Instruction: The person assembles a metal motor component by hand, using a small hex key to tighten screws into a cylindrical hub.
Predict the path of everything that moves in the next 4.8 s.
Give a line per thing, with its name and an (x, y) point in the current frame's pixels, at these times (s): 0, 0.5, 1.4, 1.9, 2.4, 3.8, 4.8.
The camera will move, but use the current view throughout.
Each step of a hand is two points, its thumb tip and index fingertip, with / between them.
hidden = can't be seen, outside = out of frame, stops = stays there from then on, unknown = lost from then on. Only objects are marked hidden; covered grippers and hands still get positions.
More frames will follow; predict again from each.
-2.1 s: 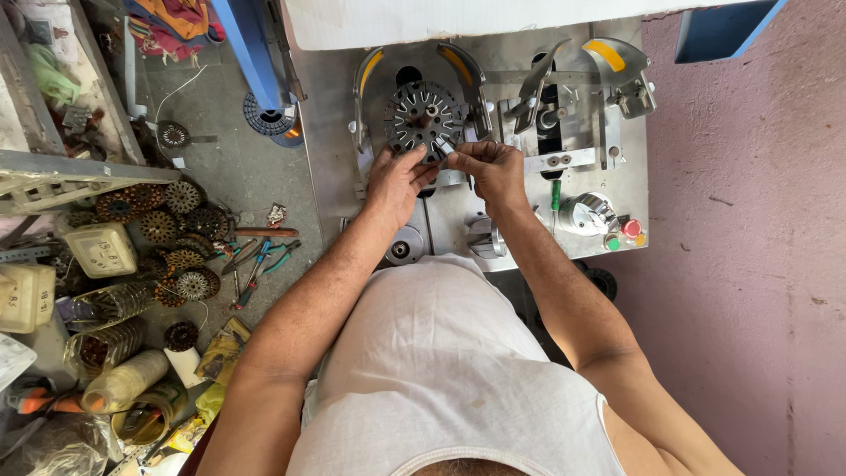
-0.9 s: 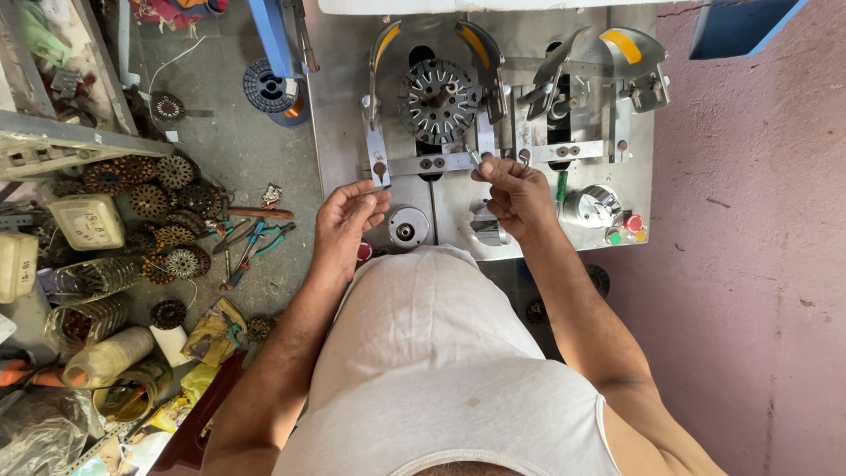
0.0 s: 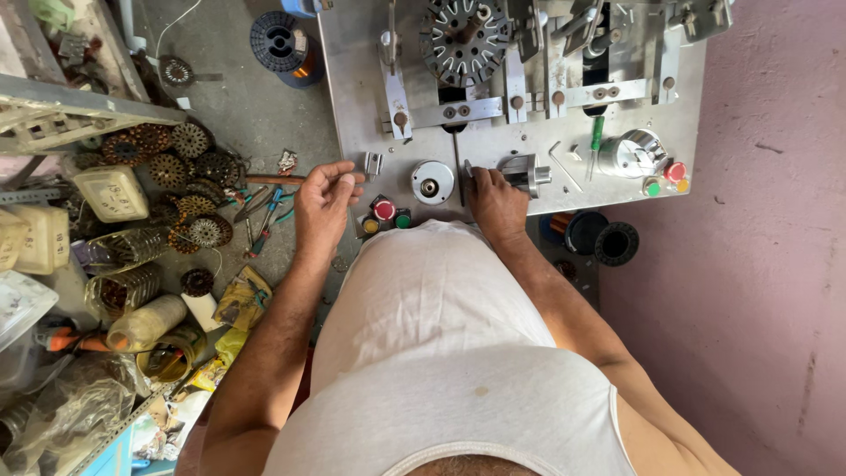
slotted metal hub block: (373, 164) (368, 173) (398, 248) (433, 251) (432, 267) (393, 330) (419, 346)
left hand: (350, 177)/(351, 167) (380, 184)/(357, 155) (374, 194)/(401, 192) (410, 217)/(406, 199) (410, 220)/(397, 193) (399, 218)/(390, 166) (427, 257)/(389, 182)
right hand: (470, 179)/(477, 174) (470, 183)/(476, 175) (409, 220)/(398, 177) (447, 205)/(431, 175) (428, 219)/(432, 173) (410, 250)/(415, 201) (444, 235)/(437, 206)

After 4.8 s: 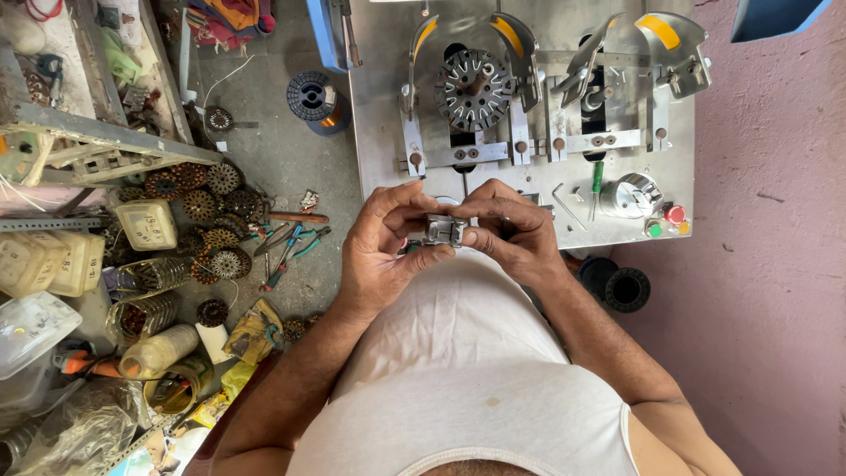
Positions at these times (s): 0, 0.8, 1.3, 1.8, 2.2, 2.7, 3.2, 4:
slotted metal hub block: (444, 231) (441, 220) (426, 246) (447, 232) (448, 232) (441, 233) (444, 235) (443, 217)
left hand: (446, 255)/(417, 184) (440, 248)/(428, 199) (429, 270)/(428, 232) (453, 257)/(449, 213) (459, 257)/(448, 215) (454, 250)/(437, 215) (456, 252)/(437, 218) (452, 234)/(437, 199)
right hand: (462, 239)/(457, 213) (446, 250)/(449, 205) (451, 269)/(438, 229) (490, 253)/(484, 229) (487, 253)/(467, 228) (469, 259)/(462, 233) (471, 257)/(463, 224) (466, 249)/(455, 227)

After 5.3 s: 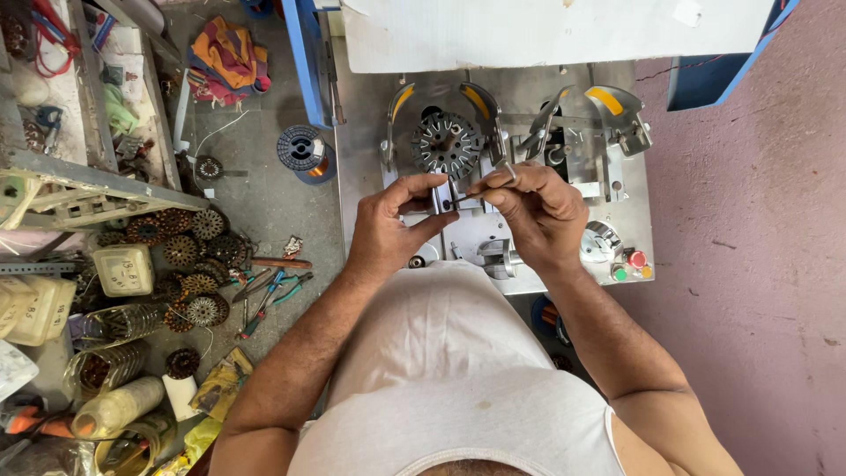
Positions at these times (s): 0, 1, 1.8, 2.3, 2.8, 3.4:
slotted metal hub block: (444, 197) (437, 176) (433, 184) (435, 190) (440, 194) (443, 205)
small hex key: (492, 185) (451, 162) (458, 169) (453, 168) (502, 143) hidden
flat metal insert with hole: hidden hidden hidden hidden (442, 194) (460, 182)
left hand: (453, 218)/(442, 179) (448, 195)/(437, 158) (443, 202)/(434, 168) (445, 208)/(436, 171) (449, 216)/(442, 178) (453, 222)/(438, 184)
right hand: (492, 196)/(497, 184) (444, 175)/(443, 157) (442, 185)/(446, 149) (453, 180)/(450, 161) (485, 146)/(474, 146) (470, 155)/(473, 167)

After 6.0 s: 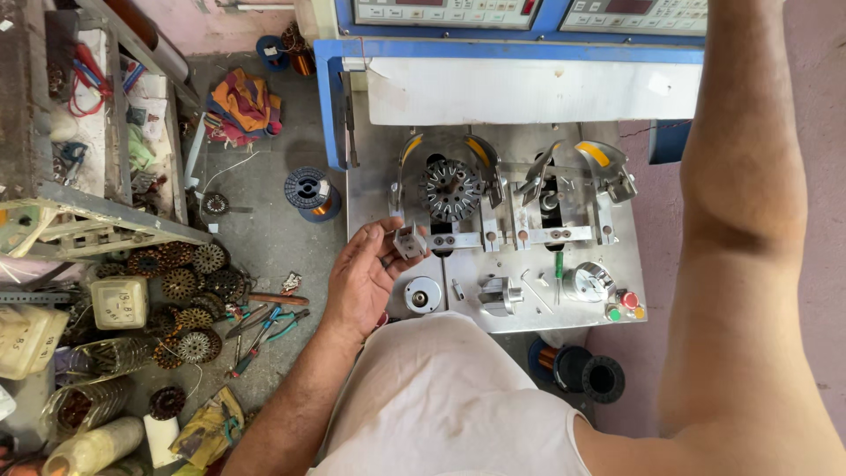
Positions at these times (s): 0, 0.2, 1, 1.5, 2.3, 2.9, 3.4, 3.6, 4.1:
slotted metal hub block: (410, 243) (415, 228) (452, 246) (453, 261) (450, 264) (448, 240) (448, 237) (451, 242) (464, 260)
small metal insert with stud: (457, 290) (457, 290) (463, 290) hidden hidden hidden hidden hidden (512, 295)
left hand: (373, 231)/(398, 226) (375, 218)/(400, 211) (423, 244)/(439, 224) (457, 282)/(449, 246) (459, 282)/(452, 244) (447, 249)/(439, 219) (450, 256)/(437, 222) (456, 263)/(442, 227) (466, 280)/(462, 245)

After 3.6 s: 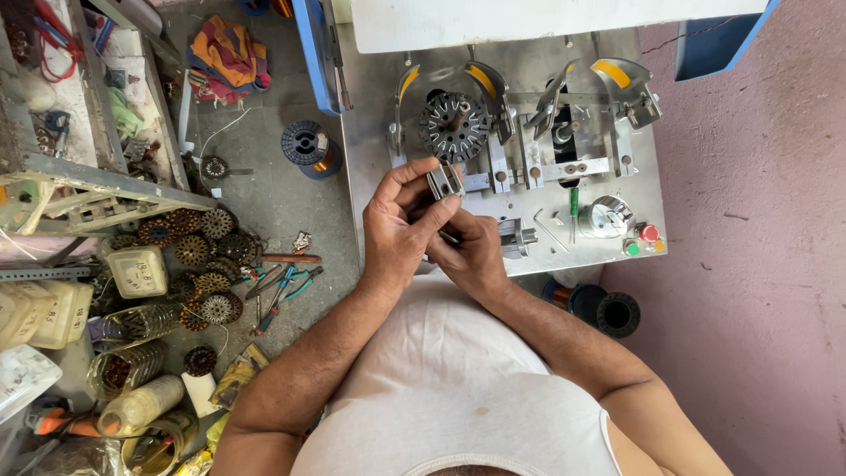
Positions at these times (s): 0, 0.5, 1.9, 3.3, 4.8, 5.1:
slotted metal hub block: (444, 181) (460, 200) (458, 213) (473, 167) (494, 75) (493, 73)
left hand: (451, 204)/(433, 165) (464, 223)/(456, 184) (466, 231)/(459, 198) (474, 191)/(470, 151) (497, 86)/(484, 59) (495, 83)/(484, 55)
right hand: (428, 229)/(427, 228) (480, 230)/(485, 217) (471, 223)/(479, 212) (486, 193)/(491, 170) outside outside

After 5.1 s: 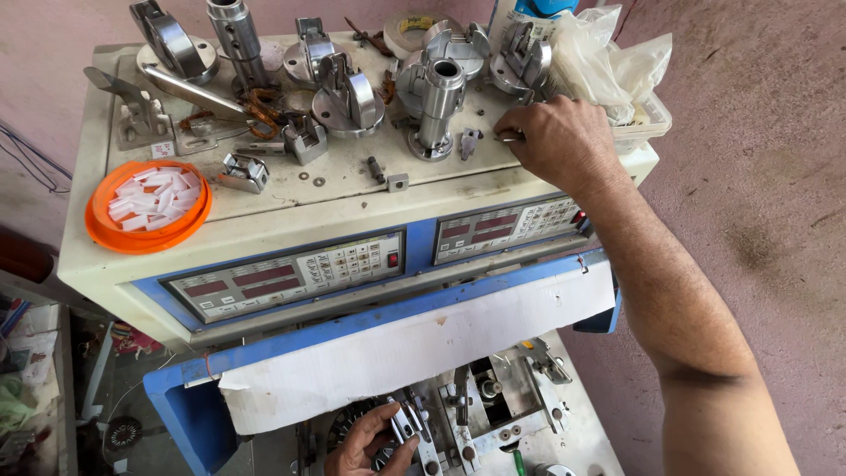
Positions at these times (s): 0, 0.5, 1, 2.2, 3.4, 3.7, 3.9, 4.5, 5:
slotted metal hub block: (404, 423) (405, 460) outside outside outside outside outside outside outside
small hex key: hidden (477, 359) hidden outside outside outside outside outside outside
left hand: (408, 437)/(393, 401) outside/(393, 443) outside outside outside outside outside outside outside
right hand: (506, 140)/(506, 130) (485, 357)/(480, 353) outside outside outside outside outside outside outside

